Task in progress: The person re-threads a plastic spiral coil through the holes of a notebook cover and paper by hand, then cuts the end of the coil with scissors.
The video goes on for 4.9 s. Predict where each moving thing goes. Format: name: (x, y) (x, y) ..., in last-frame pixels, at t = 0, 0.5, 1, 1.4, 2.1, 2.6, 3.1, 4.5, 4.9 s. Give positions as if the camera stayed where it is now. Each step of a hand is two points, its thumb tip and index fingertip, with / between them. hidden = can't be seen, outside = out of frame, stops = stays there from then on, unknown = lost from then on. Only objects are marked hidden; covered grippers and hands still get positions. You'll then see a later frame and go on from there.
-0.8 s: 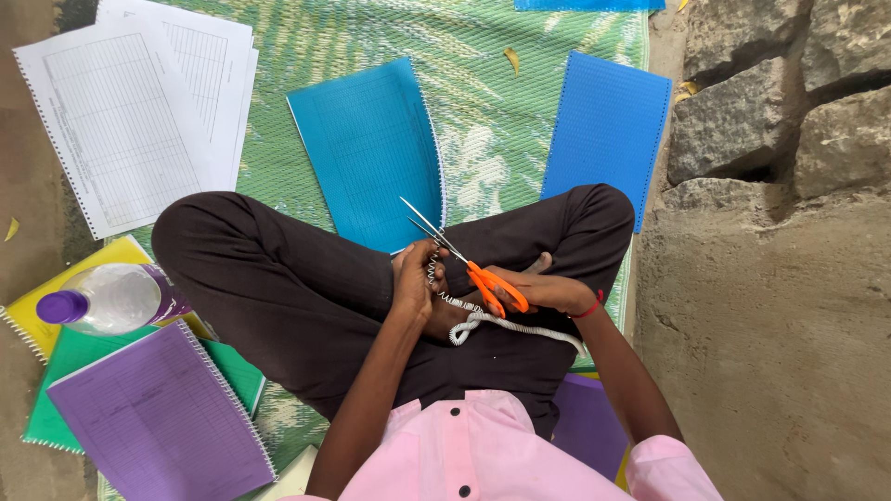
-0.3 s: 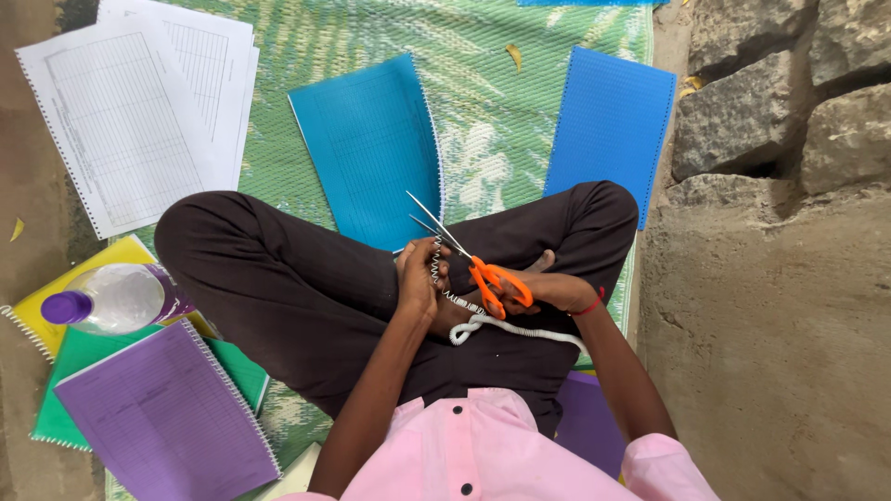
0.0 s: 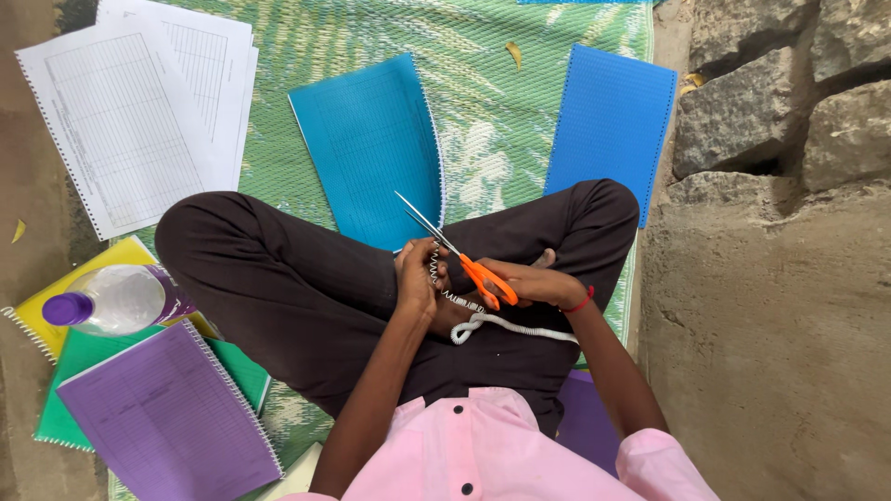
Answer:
orange-handled scissors: (465, 260) (457, 259) (459, 264) (457, 260) (501, 177) (505, 175) (492, 180) stops
teal spiral notebook: (370, 150) (369, 151) (371, 148) (370, 152) (379, 157) (379, 157) (377, 147) outside outside
white plastic spiral coil: (476, 315) (475, 313) (473, 310) (473, 310) (475, 316) (479, 322) (475, 327) (482, 331) (486, 335)
left hand: (429, 241)/(430, 243) (426, 239)/(428, 241) (428, 236)/(431, 237) (428, 236)/(428, 240) (433, 239)/(439, 237) (442, 242)/(449, 242) (447, 242)/(454, 240) (459, 241)/(451, 237) (479, 261)/(470, 260)
right hand: (486, 288)/(466, 281) (472, 288)/(464, 285) (473, 301)/(469, 279) (471, 289)/(466, 287) (505, 207)/(526, 197) (491, 206)/(500, 182) (439, 171)/(443, 156) outside outside

